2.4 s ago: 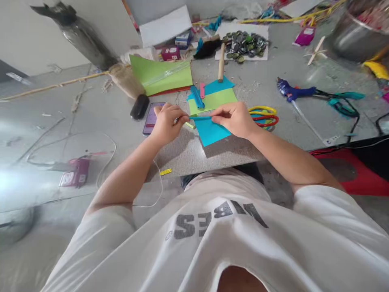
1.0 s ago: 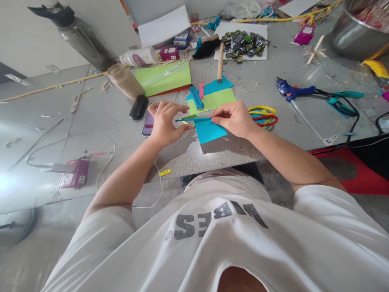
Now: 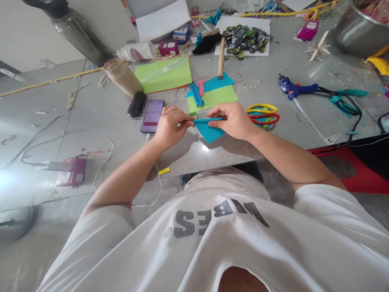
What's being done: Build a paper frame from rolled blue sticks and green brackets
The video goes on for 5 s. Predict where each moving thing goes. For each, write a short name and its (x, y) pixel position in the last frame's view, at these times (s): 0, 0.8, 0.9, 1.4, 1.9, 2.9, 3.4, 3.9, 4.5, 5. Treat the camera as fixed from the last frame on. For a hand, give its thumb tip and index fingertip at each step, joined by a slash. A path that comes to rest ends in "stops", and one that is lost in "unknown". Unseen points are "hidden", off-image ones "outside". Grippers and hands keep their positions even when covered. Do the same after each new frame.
right hand: (201, 128)/(204, 120) (205, 122)/(206, 120) (205, 122)/(206, 121) (201, 122)/(205, 122) (202, 120)/(203, 122) (208, 118)/(206, 119) (203, 120)/(207, 117) (204, 128)/(207, 121) (203, 126)/(203, 124) (198, 130)/(202, 127)

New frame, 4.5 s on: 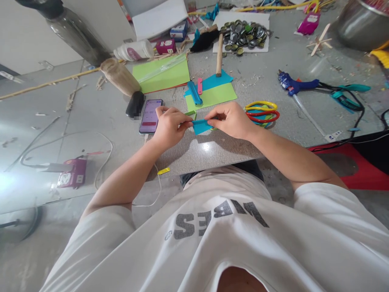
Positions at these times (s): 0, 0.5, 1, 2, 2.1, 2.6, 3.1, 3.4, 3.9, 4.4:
blue paper rolled into a stick: (202, 126) (201, 124) (199, 123) (199, 121) (199, 120) (201, 122) (201, 125) (200, 127) (202, 111) (195, 117)
left hand: (191, 120)/(190, 124) (190, 120)/(190, 123) (193, 120)/(188, 124) (188, 122)/(184, 123) (188, 121)/(185, 122) (190, 123)/(188, 125) (195, 129)/(194, 132) (196, 127)/(194, 130) (171, 109)/(171, 116) (202, 119)/(198, 124)
right hand: (201, 125)/(201, 123) (197, 128)/(200, 126) (195, 128)/(202, 122) (202, 120)/(200, 121) (201, 120)/(201, 121) (201, 121)/(202, 123) (203, 125)/(202, 127) (201, 129)/(199, 131) (207, 113)/(202, 115) (203, 120)/(196, 121)

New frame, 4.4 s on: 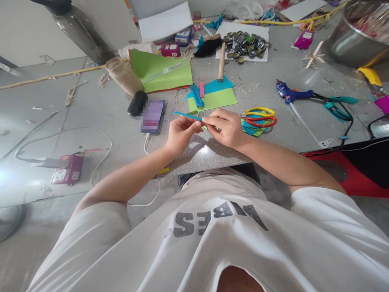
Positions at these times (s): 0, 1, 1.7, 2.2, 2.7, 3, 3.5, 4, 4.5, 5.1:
blue paper rolled into a stick: (198, 119) (204, 138) (207, 135) (203, 120) (201, 117) (202, 117) (199, 113) (200, 114) stops
blue hot glue gun: (291, 93) (291, 93) (291, 93) (291, 94) (310, 71) (267, 103) (228, 118) (228, 121) (227, 121) (227, 116)
left hand: (205, 120)/(199, 125) (207, 143)/(204, 138) (208, 146)/(205, 143) (208, 128)/(203, 130) (205, 124)/(200, 127) (202, 126)/(200, 128) stops
right hand: (204, 122)/(198, 123) (205, 138)/(209, 138) (234, 103)/(232, 103) (296, 101)/(294, 88) (297, 83)/(305, 85) (254, 118)/(256, 113) (227, 132)/(232, 130) (225, 134)/(234, 132) (223, 135)/(236, 131) (225, 131)/(232, 128)

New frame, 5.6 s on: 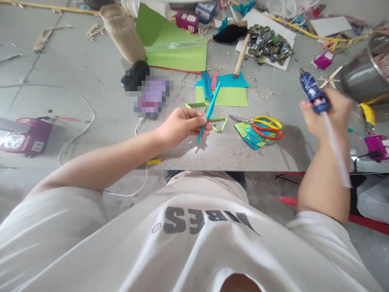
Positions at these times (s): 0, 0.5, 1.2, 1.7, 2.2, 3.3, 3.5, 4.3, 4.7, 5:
blue paper rolled into a stick: (209, 112) (209, 116) (212, 131) (210, 132) (211, 130) stops
blue hot glue gun: (314, 92) (310, 101) (306, 113) stops
left hand: (213, 121)/(204, 124) (215, 125)/(205, 126) (215, 142)/(208, 140) (210, 140)/(207, 139) (210, 139)/(205, 139) (213, 140)/(204, 137) (213, 139)/(204, 137) (213, 140)/(205, 137) (216, 142)/(206, 137) (216, 139)/(207, 135)

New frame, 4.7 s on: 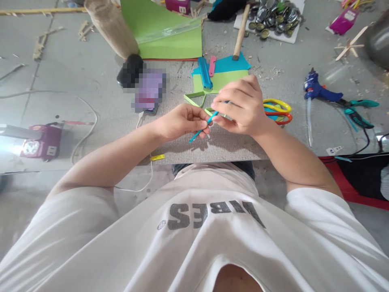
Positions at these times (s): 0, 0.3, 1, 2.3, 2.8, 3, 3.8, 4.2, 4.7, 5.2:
blue paper rolled into a stick: (210, 119) (210, 117) (208, 106) (210, 118) (210, 119) (209, 125) (208, 106) (206, 103) (214, 114) (213, 110)
left hand: (216, 132)/(207, 128) (217, 129)/(207, 126) (212, 115)/(204, 116) (216, 128)/(205, 126) (217, 132)/(204, 128) (218, 135)/(205, 129) (213, 116)/(204, 117) (211, 115)/(204, 116) (215, 127)/(208, 124) (217, 131)/(204, 121)
right hand: (212, 126)/(205, 110) (212, 126)/(205, 105) (232, 101)/(219, 99) (209, 123)/(204, 109) (207, 123)/(202, 111) (203, 118)/(205, 117) (228, 93)/(228, 108) (209, 116)/(222, 111) (211, 115)/(214, 109) (216, 102)/(218, 102)

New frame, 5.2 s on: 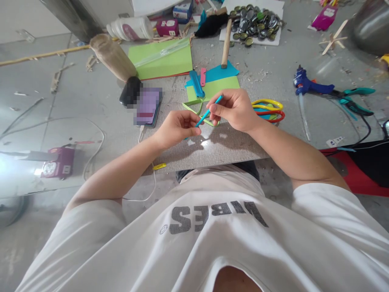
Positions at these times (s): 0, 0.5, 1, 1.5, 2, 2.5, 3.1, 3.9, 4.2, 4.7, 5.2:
blue paper rolled into a stick: (205, 117) (204, 121) (206, 120) (203, 120) (200, 121) (201, 122) (201, 126) (201, 124) (201, 129) (206, 101) (203, 117)
left hand: (210, 136)/(199, 128) (212, 129)/(199, 132) (207, 132)/(198, 127) (201, 122)/(196, 127) (197, 119)/(194, 126) (200, 122)/(196, 128) (205, 123)/(195, 132) (202, 121)/(192, 125) (178, 95)/(176, 106) (179, 114)/(185, 113) (175, 113)/(182, 110)
right hand: (205, 110)/(209, 109) (199, 119)/(207, 114) (204, 125)/(210, 118) (206, 122)/(206, 122) (205, 120)/(204, 123) (205, 121)/(204, 124) (206, 123)/(204, 128) (205, 126)/(203, 127) (204, 127)/(204, 127) (211, 107)/(225, 103) (212, 122)/(211, 120)

